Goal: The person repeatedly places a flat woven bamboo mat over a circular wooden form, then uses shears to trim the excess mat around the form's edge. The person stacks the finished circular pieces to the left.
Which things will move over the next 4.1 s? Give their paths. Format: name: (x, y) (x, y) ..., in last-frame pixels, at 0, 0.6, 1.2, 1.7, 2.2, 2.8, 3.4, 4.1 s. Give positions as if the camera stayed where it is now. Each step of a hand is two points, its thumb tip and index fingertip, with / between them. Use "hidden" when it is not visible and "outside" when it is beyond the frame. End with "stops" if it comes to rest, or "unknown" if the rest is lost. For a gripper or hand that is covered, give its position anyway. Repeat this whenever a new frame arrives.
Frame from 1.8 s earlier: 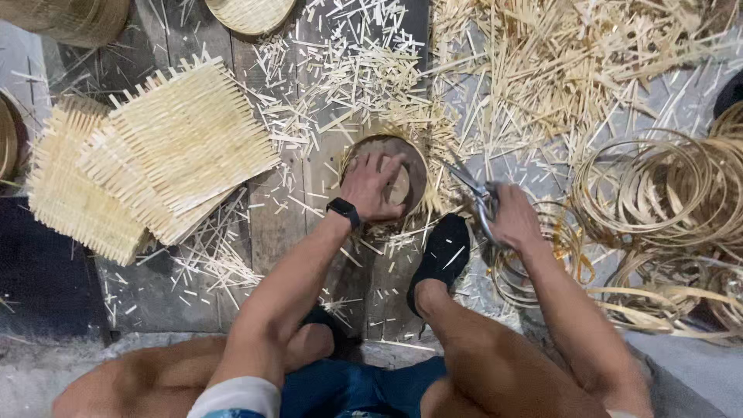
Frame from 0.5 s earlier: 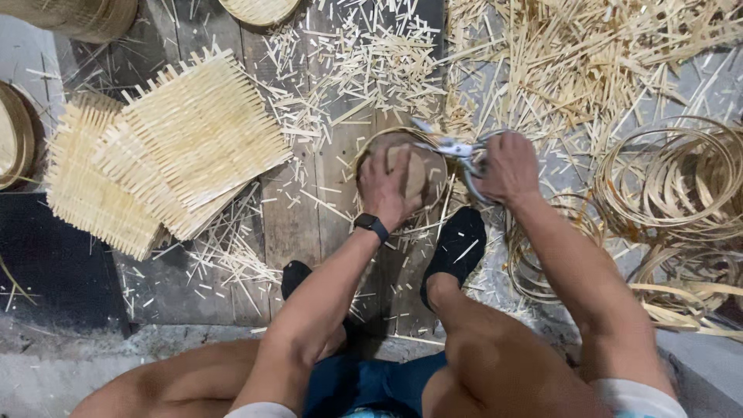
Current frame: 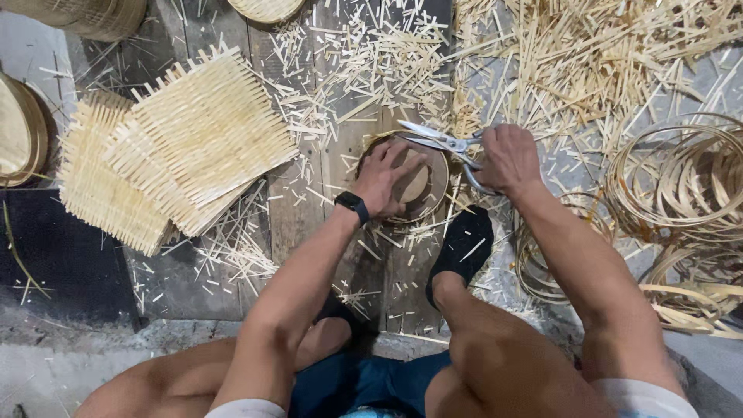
metal shears: (456, 146) (472, 149) (454, 147) (461, 148) (476, 148) (554, 119) stops
left hand: (401, 209)/(426, 156) (423, 197)/(394, 139) (420, 201)/(413, 146) (421, 203)/(421, 151) (411, 218)/(433, 172) (437, 142)/(424, 130) (376, 162)/(370, 162) (390, 197)/(394, 202)
right hand: (482, 163)/(498, 143) (489, 161)/(499, 153) (476, 164)/(496, 142) (482, 164)/(498, 149) (481, 162)/(496, 148) (453, 172)/(456, 175) (454, 191)/(456, 186) (437, 195)/(438, 198)

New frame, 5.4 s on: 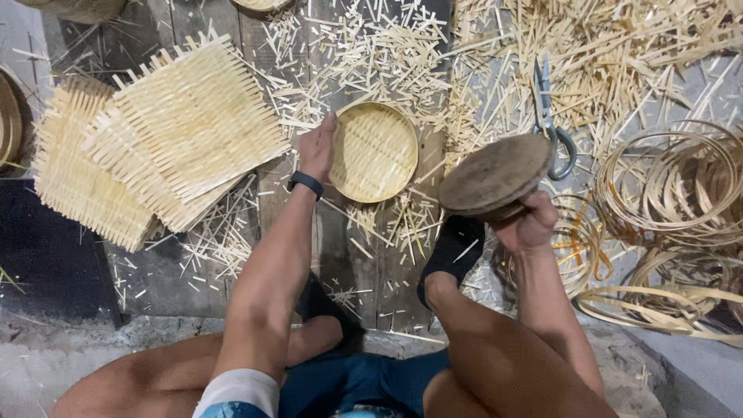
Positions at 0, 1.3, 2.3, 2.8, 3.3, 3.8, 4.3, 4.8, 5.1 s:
round wooden form: (496, 176) (511, 193) (388, 150) (374, 158) (374, 158) hidden hidden hidden hidden
round woven bamboo tray: (371, 151) outside outside stops
square woven bamboo mat: (202, 117) (202, 117) (189, 101) (199, 118) (289, 77) (397, 150) (408, 147) stops
thin bamboo hoop: hidden hidden hidden hidden hidden hidden hidden (699, 154) (628, 177)
left hand: (329, 112)/(334, 129) (273, 18)/outside (214, 152)/(216, 149) (235, 167)/(227, 142) (304, 168)/(313, 137) (353, 149)/(337, 141) (345, 152)/(330, 142) (300, 128)/(281, 114) (461, 142)/(464, 112)
right hand: (525, 193)/(498, 161) (544, 220)/(538, 193) (438, 176)/(431, 169) (434, 184)/(428, 185) (473, 161)/(445, 162) (442, 165)/(448, 153) (526, 154)/(541, 145) (655, 189)/(658, 184) (655, 201)/(660, 178)

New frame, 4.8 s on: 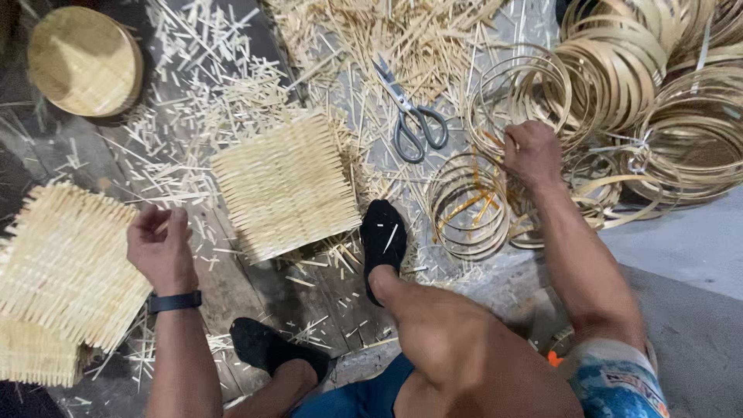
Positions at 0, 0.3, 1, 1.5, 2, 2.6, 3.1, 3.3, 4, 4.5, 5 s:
thin bamboo hoop: (519, 99) (416, 151) (316, 335) (265, 249) (240, 218) (248, 203) (291, 192) stops
left hand: (178, 210)/(155, 205) (257, 180)/(250, 155) (183, 215)/(228, 271) (156, 202)/(179, 228) (106, 197)/(137, 222) (145, 186)/(166, 200) (245, 203)/(234, 195) (243, 202)/(235, 199) (248, 202)/(240, 200) (249, 204)/(241, 201) (261, 153)/(262, 149)
right hand: (505, 138)/(504, 133) (447, 160)/(432, 144) (235, 268)/(234, 265) (314, 152)/(293, 180) (315, 140)/(277, 175) (310, 169)/(301, 164) (333, 170)/(332, 158) (330, 170)/(329, 161) (334, 169)/(337, 161) (333, 168)/(335, 161) (286, 251)/(267, 210)

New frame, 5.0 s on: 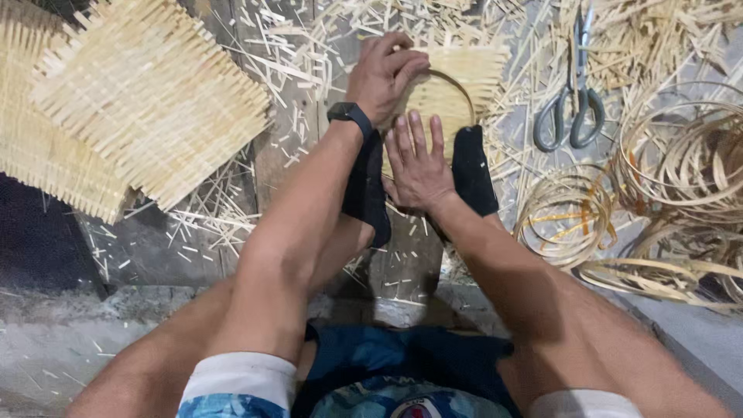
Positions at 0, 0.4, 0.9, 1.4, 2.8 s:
metal shears: (575, 87) (575, 87) (575, 87) (575, 87) (509, 177)
round wooden form: hidden hidden hidden (420, 104) (413, 139)
square woven bamboo mat: (439, 110) (419, 112) (421, 120) (425, 108) (413, 141)
left hand: (420, 65)/(419, 60) (420, 66)/(418, 61) (426, 54)/(408, 69) (421, 158)/(426, 146) (427, 174)/(414, 113)
right hand: (385, 180)/(391, 130) (422, 98)/(424, 72) (453, 55)/(444, 60) (604, 156)/(605, 154) (486, 186)/(500, 197)

